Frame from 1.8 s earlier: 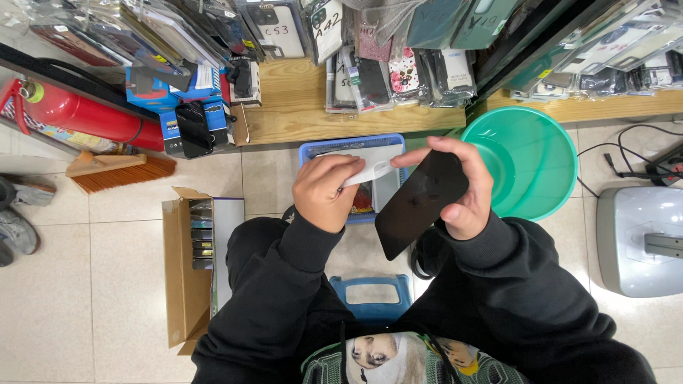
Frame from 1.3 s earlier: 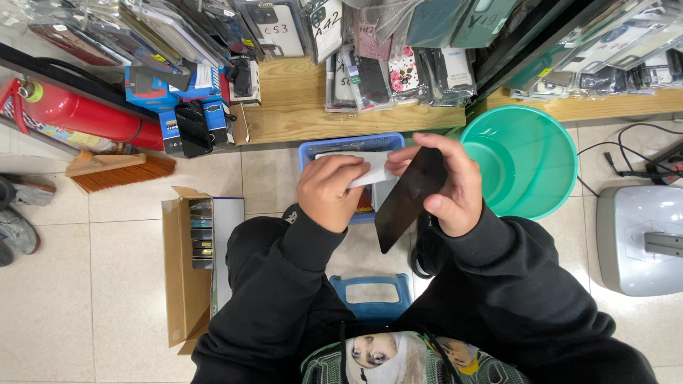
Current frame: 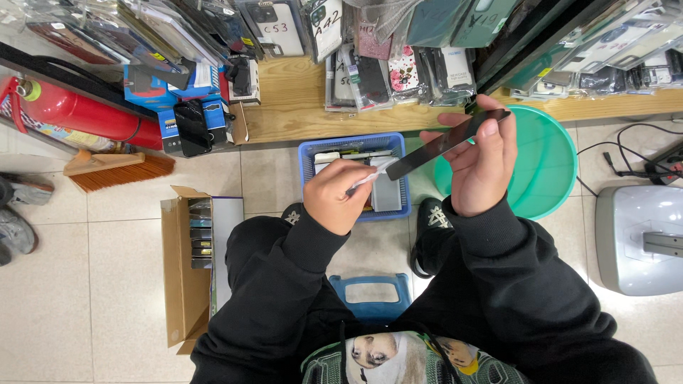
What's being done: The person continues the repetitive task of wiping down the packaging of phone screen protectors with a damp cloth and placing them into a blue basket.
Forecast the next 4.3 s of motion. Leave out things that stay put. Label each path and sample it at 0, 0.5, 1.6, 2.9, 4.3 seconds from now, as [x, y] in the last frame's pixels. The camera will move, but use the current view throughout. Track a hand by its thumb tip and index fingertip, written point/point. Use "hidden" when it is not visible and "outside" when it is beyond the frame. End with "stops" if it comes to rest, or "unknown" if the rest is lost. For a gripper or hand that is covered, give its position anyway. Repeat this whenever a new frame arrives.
black glass screen protector: [446, 142] [420, 152] hidden hidden hidden
white protector sleeve: [372, 177] [373, 181] [372, 209] [375, 200] [379, 188]
left hand: [370, 170]/[378, 171] [371, 173]/[380, 174] [376, 169]/[371, 179] [385, 179]/[378, 174] [364, 168]/[357, 177]
right hand: [490, 122]/[481, 102] [463, 127]/[469, 106] [379, 183]/[378, 165] [380, 175]/[378, 167] [367, 196]/[366, 195]

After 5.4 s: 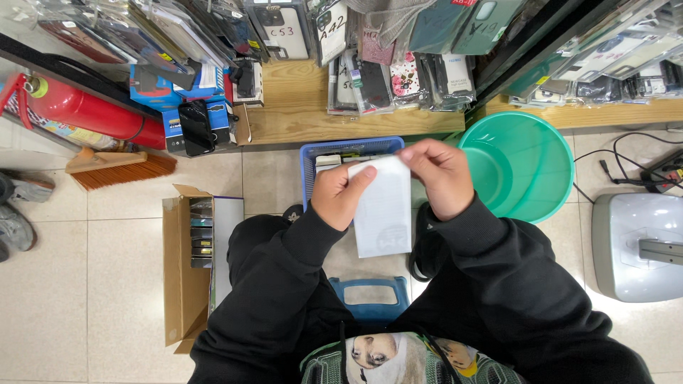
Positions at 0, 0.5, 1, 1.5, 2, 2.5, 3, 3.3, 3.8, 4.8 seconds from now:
white protector sleeve: [381, 207] [328, 170] [319, 179] [351, 162] [341, 188] [331, 185] stops
left hand: [372, 165]/[362, 193] [294, 129]/[311, 140] [247, 129]/[274, 129] [339, 156]/[341, 152] [401, 282]/[415, 253] [393, 253]/[392, 227] [392, 252]/[392, 228] [393, 252]/[394, 226] [391, 246]/[391, 221] [393, 241]/[391, 219]
right hand: [401, 152]/[402, 157] [351, 211]/[356, 229] [357, 213]/[355, 227] [362, 181]/[367, 172] [347, 210]/[352, 206] [344, 207]/[350, 205] [349, 200]/[358, 193] [361, 195]/[375, 180] [375, 202]/[397, 186] [374, 202]/[399, 188]

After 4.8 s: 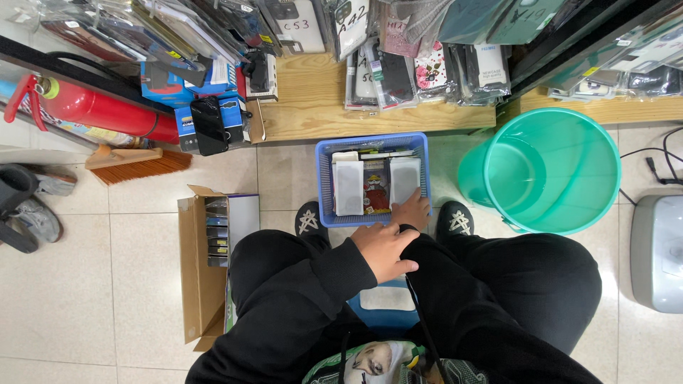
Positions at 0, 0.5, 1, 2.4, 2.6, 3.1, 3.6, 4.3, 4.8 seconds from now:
white protector sleeve: [404, 181] [403, 180] [363, 223] [357, 231] [364, 237] [416, 307] [442, 334] [417, 303] [410, 287]
black glass screen protector: hidden hidden hidden [341, 140] [347, 136] [417, 183] [498, 176] [418, 249] [407, 249]
left hand: [418, 262]/[415, 235] [415, 239]/[410, 210] [330, 165]/[358, 132] [320, 170]/[384, 169] [332, 185]/[401, 184] [423, 248]/[426, 214] [430, 283]/[469, 237] [391, 209]/[451, 226] [382, 202]/[439, 209]
right hand: [394, 203]/[421, 189] [398, 190]/[406, 191] [370, 216]/[364, 226] [371, 245]/[369, 243] [371, 241]/[368, 239] [448, 195]/[422, 159] [596, 122]/[536, 99] [458, 189]/[410, 178] [449, 211]/[400, 186]

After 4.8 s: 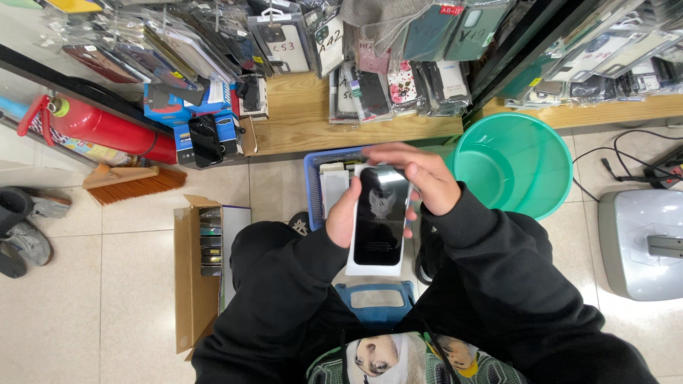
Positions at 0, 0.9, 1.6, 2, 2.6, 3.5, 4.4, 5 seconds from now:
white protector sleeve: [378, 224] [352, 201] [314, 187] [353, 206] [350, 204] [356, 213] [329, 195] [367, 219]
black glass screen protector: [381, 215] [353, 194] [320, 179] [357, 200] [353, 197] [361, 206] [334, 180] [370, 210]
left hand: [357, 175]/[406, 179] [321, 158]/[359, 137] [280, 148]/[313, 123] [319, 163]/[366, 150] [316, 154]/[364, 139] [326, 162]/[372, 153] [297, 151]/[342, 134] [326, 160]/[361, 157]
right hand: [406, 163]/[369, 153] [364, 213]/[347, 167] [345, 270]/[316, 233] [367, 218]/[346, 181] [359, 248]/[338, 203] [370, 218]/[348, 178] [341, 270]/[315, 235] [369, 218]/[351, 172]

